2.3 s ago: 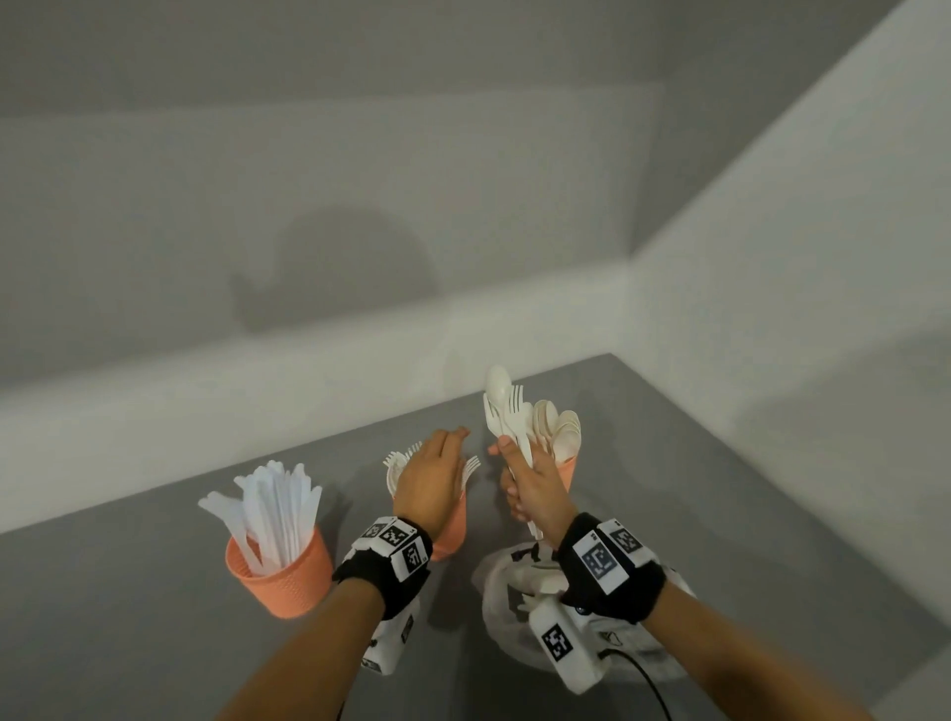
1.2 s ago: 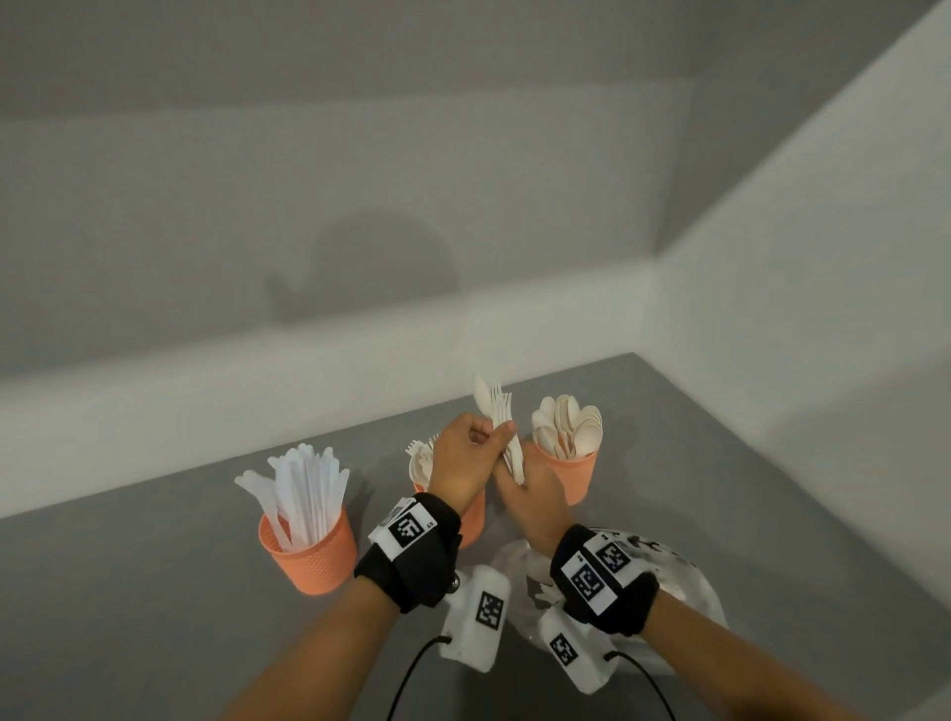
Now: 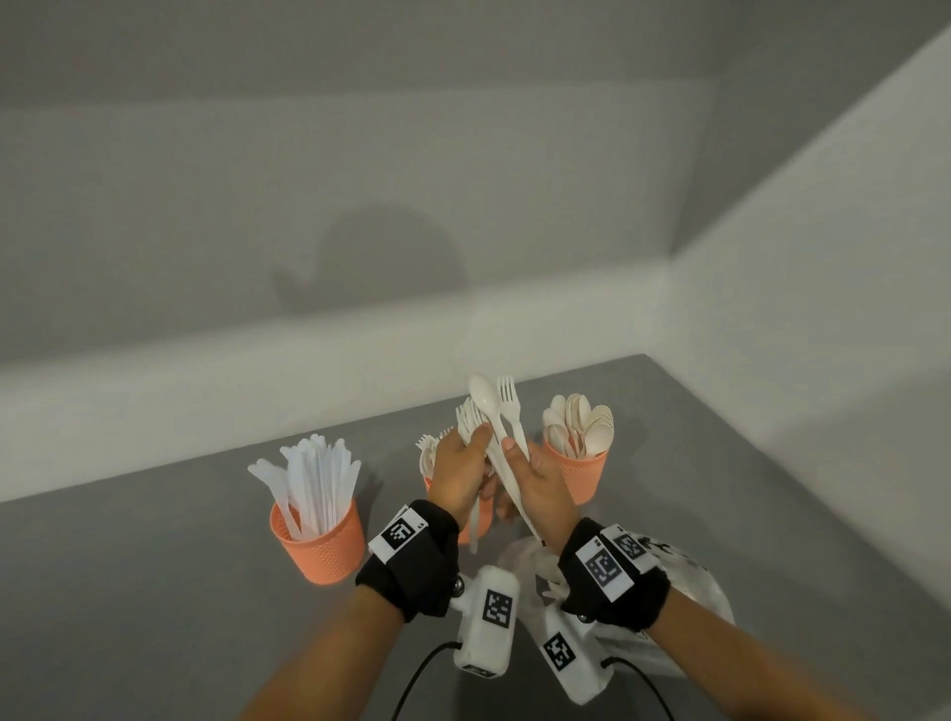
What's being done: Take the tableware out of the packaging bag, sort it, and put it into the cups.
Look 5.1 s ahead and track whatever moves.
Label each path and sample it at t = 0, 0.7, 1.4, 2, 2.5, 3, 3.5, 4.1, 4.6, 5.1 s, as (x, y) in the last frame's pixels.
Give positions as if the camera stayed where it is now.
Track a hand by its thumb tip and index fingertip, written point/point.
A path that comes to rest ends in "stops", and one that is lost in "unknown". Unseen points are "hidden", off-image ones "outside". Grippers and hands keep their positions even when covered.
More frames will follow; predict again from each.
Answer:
small bunch of white plastic forks: (487, 443) (450, 440) (459, 443) (437, 457) (413, 412) (442, 425) (469, 437) hidden hidden hidden
white plastic spoon: (498, 431) (501, 425) (495, 436) (560, 395) (608, 364) (594, 419) hidden hidden hidden hidden
left hand: (486, 424)/(507, 445) (470, 404)/(473, 408) (476, 418)/(478, 421) (445, 403)/(453, 431) (426, 378)/(430, 394) (452, 392)/(459, 413) (477, 423)/(475, 428) (483, 442)/(465, 431) (509, 466)/(476, 422) (498, 431)/(465, 395)
right hand: (506, 437)/(487, 460) (521, 434)/(496, 440) (506, 444)/(493, 459) (546, 407)/(547, 420) (589, 372)/(577, 373) (585, 419)/(583, 410) (569, 419)/(556, 381) (555, 416)/(566, 392) (549, 423)/(549, 400) (563, 410)/(559, 391)

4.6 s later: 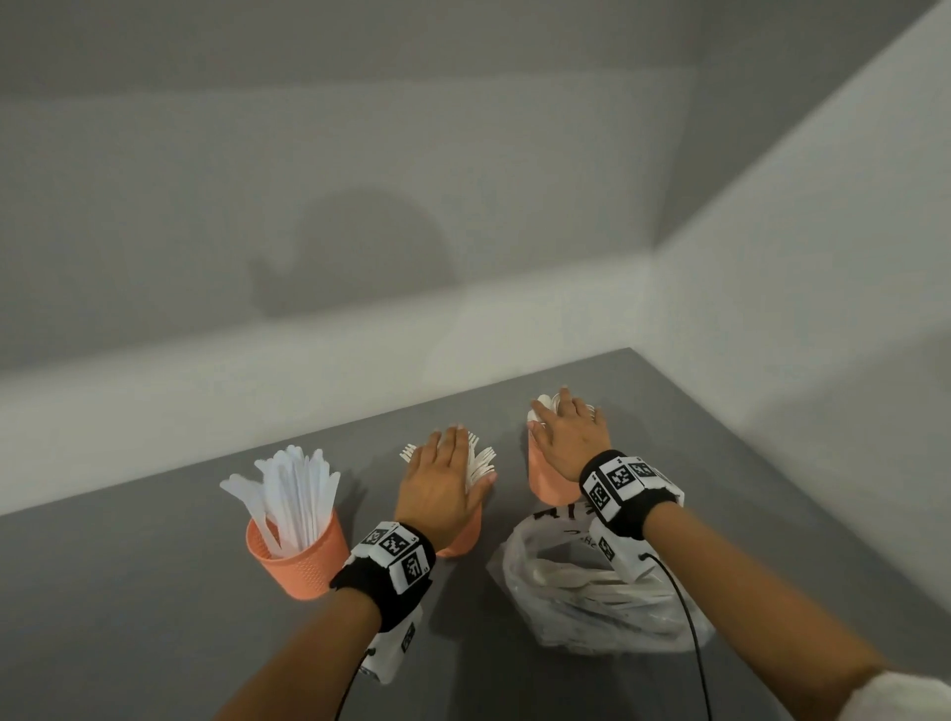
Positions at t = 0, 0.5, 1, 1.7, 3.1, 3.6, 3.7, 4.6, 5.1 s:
clear plastic packaging bag: (599, 586) (599, 586) (609, 618) (600, 620) (599, 627) (601, 618) (599, 617) (629, 596) (629, 596)
bunch of white plastic knives: hidden hidden hidden hidden hidden (567, 553) (566, 546) (433, 463) (402, 460)
bunch of white plastic forks: hidden hidden hidden hidden (561, 571) (577, 544) (577, 537) (458, 444) (418, 457)
pair of white plastic spoons: hidden hidden hidden hidden hidden (590, 549) (590, 543) (459, 438) (418, 454)
left hand: (494, 471)/(460, 425) (482, 436)/(447, 398) (566, 519)/(561, 526) (525, 580)/(542, 533) (520, 577)/(536, 534) (535, 558)/(542, 521) (531, 558)/(540, 521) (409, 494)/(451, 495) (448, 470)/(439, 462)
right hand: (535, 424)/(535, 400) (548, 411)/(544, 392) (580, 578)/(577, 557) (578, 617)/(566, 567) (578, 598)/(581, 591) (578, 588)/(569, 532) (576, 584)/(563, 536) (412, 448)/(414, 450) (403, 471)/(392, 471)

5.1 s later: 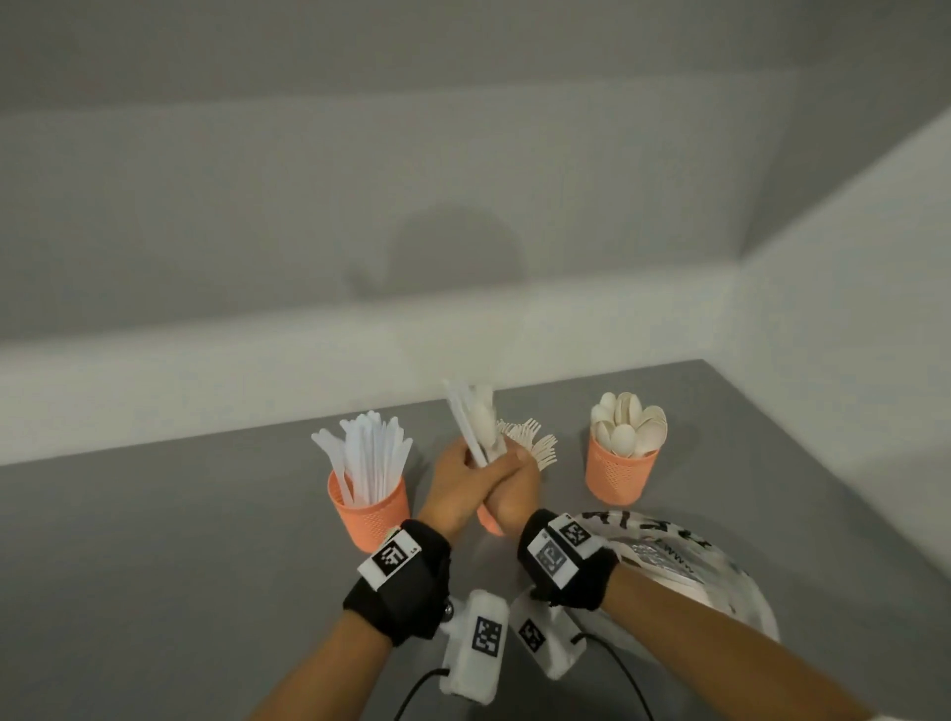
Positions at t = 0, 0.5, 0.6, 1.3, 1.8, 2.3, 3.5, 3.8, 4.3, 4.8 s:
bunch of white plastic knives: (470, 434) (468, 471) (468, 471) (475, 452) (463, 457) (449, 452) (411, 454) (410, 453) (303, 383) (348, 438)
bunch of white plastic forks: (484, 434) (471, 451) (471, 451) (488, 452) (492, 452) (490, 448) (503, 450) (488, 452) stops
pair of white plastic spoons: (484, 431) (456, 444) (456, 445) (485, 437) (484, 441) (478, 447) (496, 443) (484, 449) (490, 443) (487, 441)
left hand: (513, 448)/(503, 441) (496, 418)/(501, 438) (497, 419)/(500, 446) (464, 418)/(467, 421) (441, 410)/(450, 410) (433, 417)/(456, 431) (438, 406)/(430, 432) (416, 406)/(434, 436) (338, 365)/(331, 388) (377, 413)/(368, 435)
right hand: (470, 445)/(460, 444) (441, 488)/(441, 459) (443, 494)/(441, 464) (461, 441)/(449, 457) (454, 456)/(441, 464) (451, 463)/(446, 472) (471, 451)/(477, 476) (460, 456)/(453, 477) (470, 452)/(467, 477) (470, 448)/(472, 471)

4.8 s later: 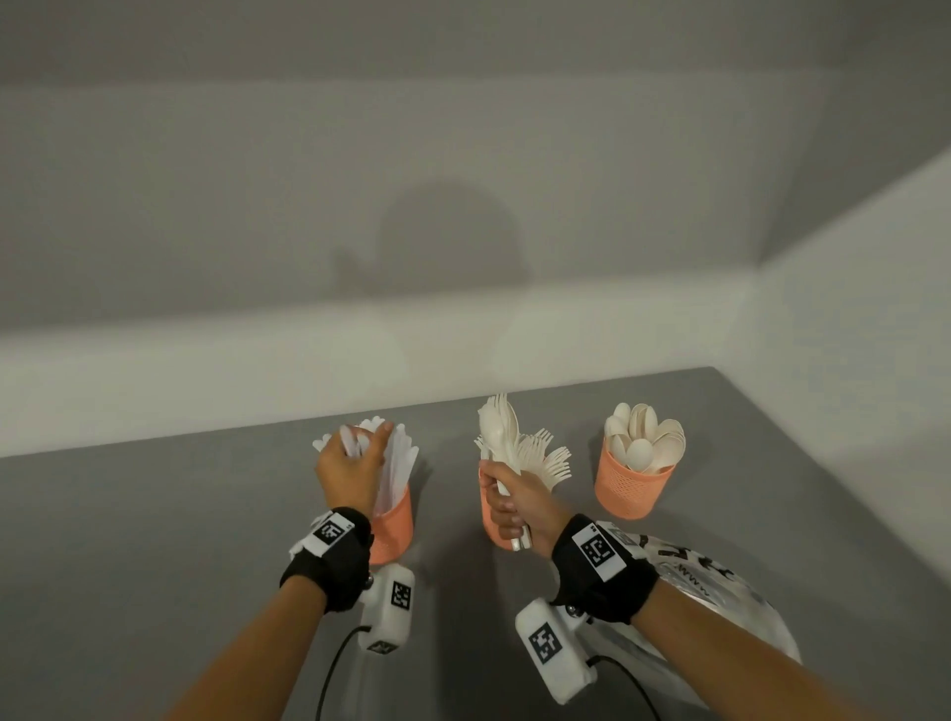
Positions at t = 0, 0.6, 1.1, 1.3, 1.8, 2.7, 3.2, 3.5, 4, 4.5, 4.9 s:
bunch of white plastic forks: (505, 461) (500, 464) (484, 480) (489, 482) (493, 479) (502, 483) (500, 483) (496, 481) (473, 463) (449, 455) (407, 441)
pair of white plastic spoons: (499, 453) (494, 460) (481, 476) (486, 476) (487, 482) (502, 488) (503, 491) (501, 490) (510, 484) (513, 480) (517, 479)
left hand: (384, 420)/(375, 443) (387, 446)/(389, 432) (488, 432)/(476, 433) (490, 427)/(491, 434) (445, 418)/(464, 411) (472, 422)/(475, 421) (465, 433)/(466, 438) (462, 434)/(461, 438) (461, 425)/(455, 420) (473, 422)/(470, 439) (401, 394)/(414, 402)
right hand: (482, 460)/(484, 485) (480, 451)/(476, 480) (466, 484)/(461, 499) (466, 484)/(458, 477) (484, 459)/(470, 493) (491, 471)/(488, 490) (504, 455)/(489, 498) (501, 461)/(489, 498) (481, 491)/(485, 509) (489, 475)/(466, 486) (509, 466)/(487, 485)

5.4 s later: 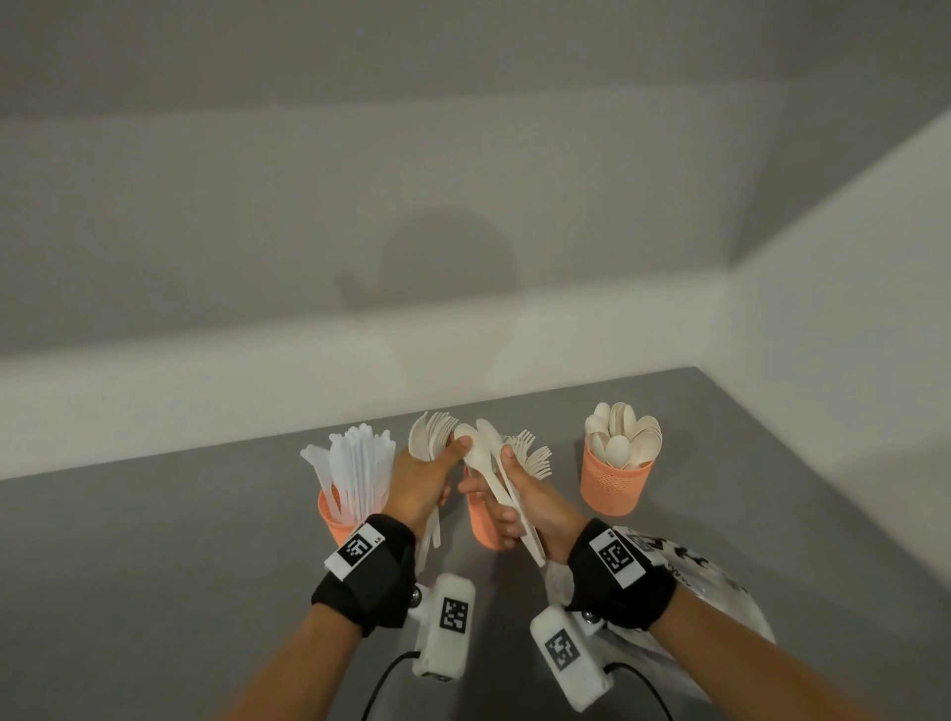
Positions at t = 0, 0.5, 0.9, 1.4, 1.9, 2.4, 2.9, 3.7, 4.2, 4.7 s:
clear plastic packaging bag: (684, 598) (684, 598) (684, 598) (684, 598) (684, 598) (684, 598) (684, 598) (684, 598) (662, 627) (655, 607)
bunch of white plastic forks: (431, 464) (437, 460) (449, 456) (432, 406) (446, 432) (473, 452) hidden hidden hidden hidden
pair of white plastic spoons: (498, 479) (489, 482) (527, 461) (659, 389) (650, 416) (633, 426) hidden hidden hidden hidden
bunch of mixed white cutlery: hidden hidden hidden (648, 596) (648, 596) (648, 596) (648, 596) (648, 596) (648, 596) (615, 575)
left hand: (464, 436)/(461, 457) (473, 435)/(471, 440) (475, 417)/(470, 435) (447, 374)/(454, 402) (447, 398)/(469, 420) (490, 439)/(477, 427) (499, 437)/(489, 427) (541, 444)/(506, 412) (605, 517)/(602, 524) (568, 577)/(582, 533)
right hand: (507, 441)/(458, 487) (482, 440)/(452, 497) (521, 446)/(504, 428) (663, 365)/(660, 354) (646, 404)/(639, 398) (636, 434)/(625, 399) (599, 422)/(606, 405) (595, 423)/(601, 395) (608, 560)/(618, 574) (624, 596)/(616, 552)

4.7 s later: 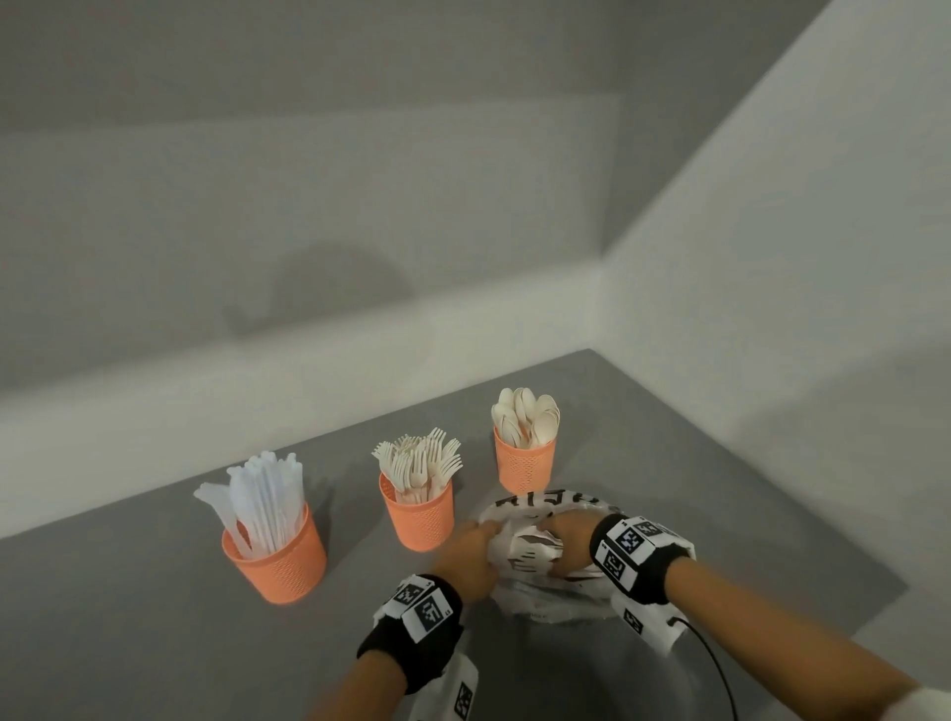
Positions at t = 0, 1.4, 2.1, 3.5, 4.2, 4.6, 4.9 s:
clear plastic packaging bag: (557, 565) (553, 568) (554, 567) (609, 536) (639, 547) stops
bunch of mixed white cutlery: (535, 550) (531, 553) (537, 549) (638, 398) (445, 456) (395, 465) (381, 495)
left hand: (491, 562)/(501, 517) (480, 552)/(501, 533) (499, 520)/(491, 519) (554, 539)/(549, 493) (427, 496)/(468, 496) (431, 463)/(424, 459) (405, 472)/(404, 471)
right hand: (545, 567)/(534, 529) (549, 570)/(541, 533) (549, 570)/(525, 536) (596, 404)/(605, 415) (422, 485)/(422, 468) (390, 493)/(394, 480) (370, 534)/(370, 491)

